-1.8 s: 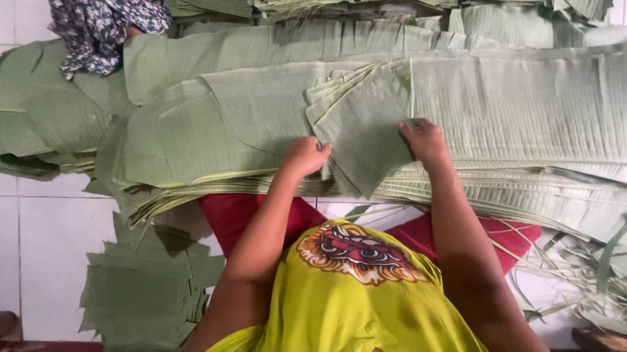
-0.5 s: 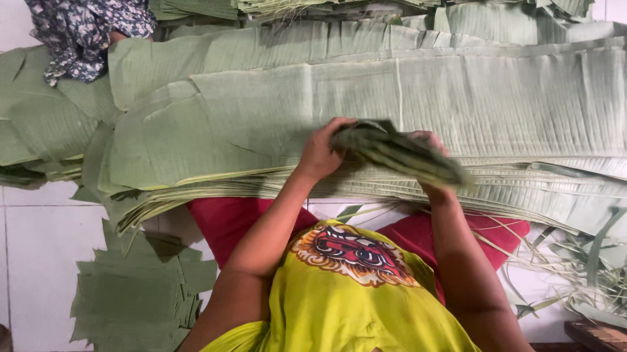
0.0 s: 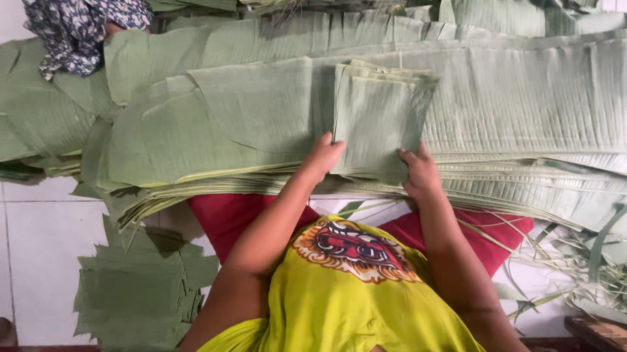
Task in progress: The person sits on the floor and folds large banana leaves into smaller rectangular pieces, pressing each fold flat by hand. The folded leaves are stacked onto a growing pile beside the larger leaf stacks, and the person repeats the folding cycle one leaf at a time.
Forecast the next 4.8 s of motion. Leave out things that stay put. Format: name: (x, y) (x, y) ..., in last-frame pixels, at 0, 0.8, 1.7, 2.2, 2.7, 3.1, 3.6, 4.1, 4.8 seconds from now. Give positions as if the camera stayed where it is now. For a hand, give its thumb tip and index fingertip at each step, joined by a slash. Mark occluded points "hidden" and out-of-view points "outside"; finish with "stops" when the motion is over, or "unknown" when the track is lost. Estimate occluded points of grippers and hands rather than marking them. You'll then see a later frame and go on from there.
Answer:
stack of cut banana leaf pieces: (380, 119) (410, 98) (359, 73) (159, 35) outside outside outside outside hidden
single square banana leaf piece: hidden hidden (370, 102) (370, 102) (370, 102) (370, 102) (369, 96) (335, 111) outside
left hand: (343, 141)/(340, 136) (345, 119)/(348, 101) (305, 123)/(302, 100) (138, 74)/(127, 53) outside (163, 3)/outside (241, 30)/(236, 32) (299, 102)/(296, 102) outside
right hand: (401, 152)/(403, 137) (402, 133)/(410, 118) (403, 135)/(409, 125) (345, 153)/(354, 125) (365, 167)/(369, 145) (368, 172)/(371, 144) (376, 145)/(376, 135) (326, 180)/(322, 167) (427, 175)/(420, 169)

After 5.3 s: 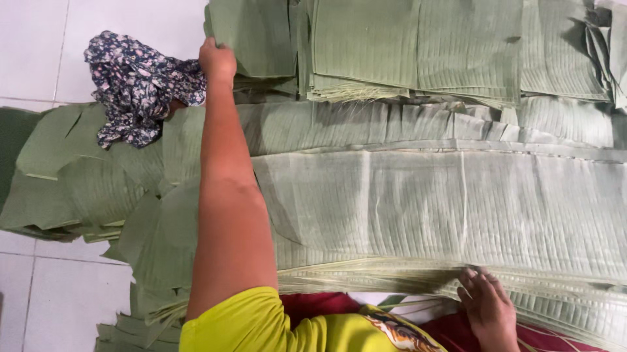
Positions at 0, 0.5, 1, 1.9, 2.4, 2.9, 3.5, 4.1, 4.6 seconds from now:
single square banana leaf piece: (251, 37) (252, 66) (252, 66) (252, 66) (252, 66) hidden hidden hidden hidden
long pale banana leaf: (451, 207) (451, 207) (451, 207) (498, 203) (516, 211) (535, 227) (514, 213) (575, 280) (523, 216)
left hand: (223, 40)/(211, 28) (323, 213)/(337, 181) (308, 226)/(323, 203) (358, 226)/(356, 215) (390, 199)/(393, 186) (389, 180)/(389, 160) (405, 212)/(419, 198) (409, 209)/(411, 180) (369, 157)/(366, 138)
right hand: (483, 279)/(480, 268) (470, 265)/(462, 255) (399, 248)/(388, 242) (474, 221)/(470, 228) (480, 242)/(470, 239) (493, 267)/(484, 277) (467, 238)/(458, 240) (520, 299)/(508, 298) (422, 224)/(414, 228)

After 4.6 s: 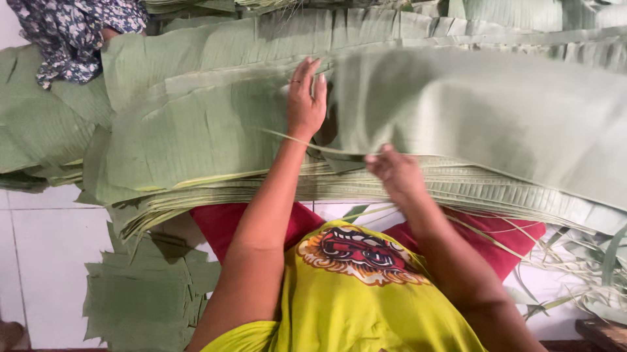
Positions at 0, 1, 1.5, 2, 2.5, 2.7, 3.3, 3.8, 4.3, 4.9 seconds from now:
long pale banana leaf: (470, 112) (481, 145) (499, 129) (456, 103) (469, 131) (471, 118) (462, 98) (523, 143) (452, 91) (471, 87)
left hand: (327, 81)/(322, 61) (376, 141)/(382, 112) (384, 133)/(382, 102) (316, 82)/(316, 64) (376, 130)/(386, 106) (373, 126)/(377, 96) (375, 128)/(383, 112) (375, 129)/(375, 100) (369, 117)/(374, 98) (377, 129)/(380, 103)
right hand: (386, 144)/(381, 151) (467, 191)/(456, 192) (540, 185)/(528, 188) (406, 143)/(403, 150) (404, 163)/(396, 170) (453, 138)/(450, 151) (434, 137)/(428, 139) (524, 170)/(512, 168) (354, 154)/(351, 161) (437, 142)/(433, 142)

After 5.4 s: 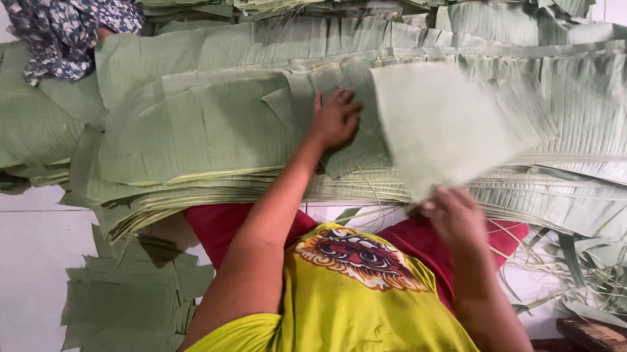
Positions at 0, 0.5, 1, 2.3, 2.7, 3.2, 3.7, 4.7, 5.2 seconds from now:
long pale banana leaf: (451, 122) (396, 101) (415, 109) (359, 114) (351, 127) (354, 124) (347, 117) (350, 116) (364, 108)
narrow banana leaf offcut: hidden hidden hidden hidden (405, 129) (490, 124) (478, 131) stops
left hand: (357, 118)/(361, 104) (367, 136)/(373, 116) (369, 135)/(373, 110) (367, 137)/(376, 120) (366, 138)/(368, 110) (345, 117)/(338, 99) (307, 117)/(296, 118) (312, 119)/(301, 121) (314, 125)/(298, 109)
right hand: (445, 188)/(441, 191) (358, 167)/(354, 169) (421, 151)/(416, 151) (404, 133)/(400, 137) (411, 160)/(408, 156) (524, 165)/(556, 151) (387, 116)/(400, 103) (379, 130)/(384, 129) (405, 127)/(418, 113)

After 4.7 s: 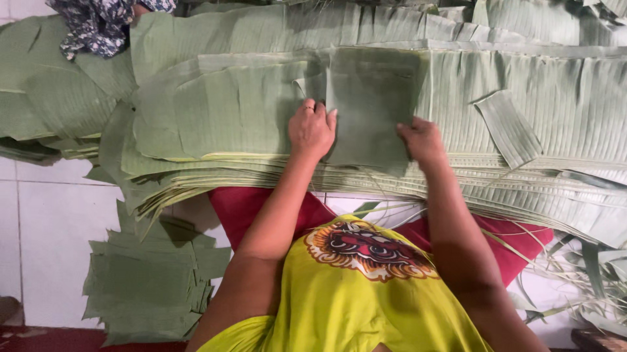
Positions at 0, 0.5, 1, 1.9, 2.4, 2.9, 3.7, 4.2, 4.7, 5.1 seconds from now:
long pale banana leaf: (372, 110) (387, 103) (560, 79) (438, 109) (409, 70) outside outside stops
banana leaf tip piece: (310, 88) (310, 89) (365, 107) (342, 75) (342, 75) (342, 75) (353, 93) (460, 93) outside outside
left hand: (335, 110)/(323, 112) (336, 117)/(321, 99) (338, 98)/(333, 93) (358, 125)/(363, 107) (337, 117)/(339, 103) outside outside (341, 154)/(345, 132) (336, 173)/(339, 151) (333, 177)/(337, 154)
right hand: (402, 125)/(406, 125) (428, 124)/(442, 111) (601, 130)/outside (424, 127)/(437, 101) (420, 111)/(413, 106) (397, 146)/(415, 115) (420, 144)/(422, 140) (508, 133)/(507, 128) outside outside

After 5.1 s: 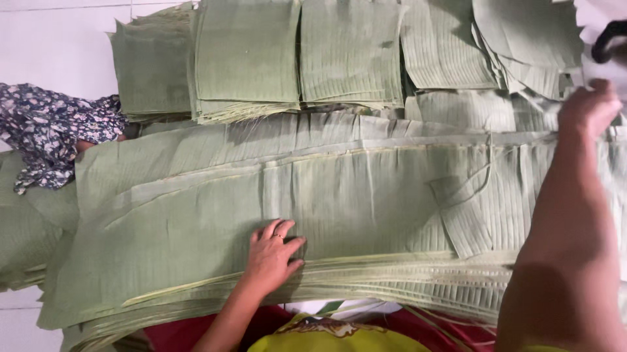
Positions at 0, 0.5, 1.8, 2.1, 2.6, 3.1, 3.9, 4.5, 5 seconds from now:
narrow banana leaf offcut: (460, 217) (451, 232) hidden hidden hidden hidden hidden hidden hidden
long green banana leaf: (362, 203) (362, 203) (362, 203) (362, 203) (389, 185) (388, 188) (428, 172) (502, 208) (415, 176)
left hand: (299, 265)/(302, 241) (304, 248)/(304, 228) (318, 226)/(317, 218) (314, 229)/(315, 223) (331, 231)/(332, 224) (326, 243)/(340, 220) (359, 216)/(366, 203) (361, 216)/(369, 194) (355, 189)/(351, 164)
right hand: (589, 81)/(589, 75) (452, 243)/(452, 227) (404, 294)/(413, 271) (482, 315)/(476, 303) (529, 297)/(536, 289) (543, 206)/(522, 200) (393, 218)/(390, 219) (498, 285)/(479, 285) (360, 256)/(354, 263)

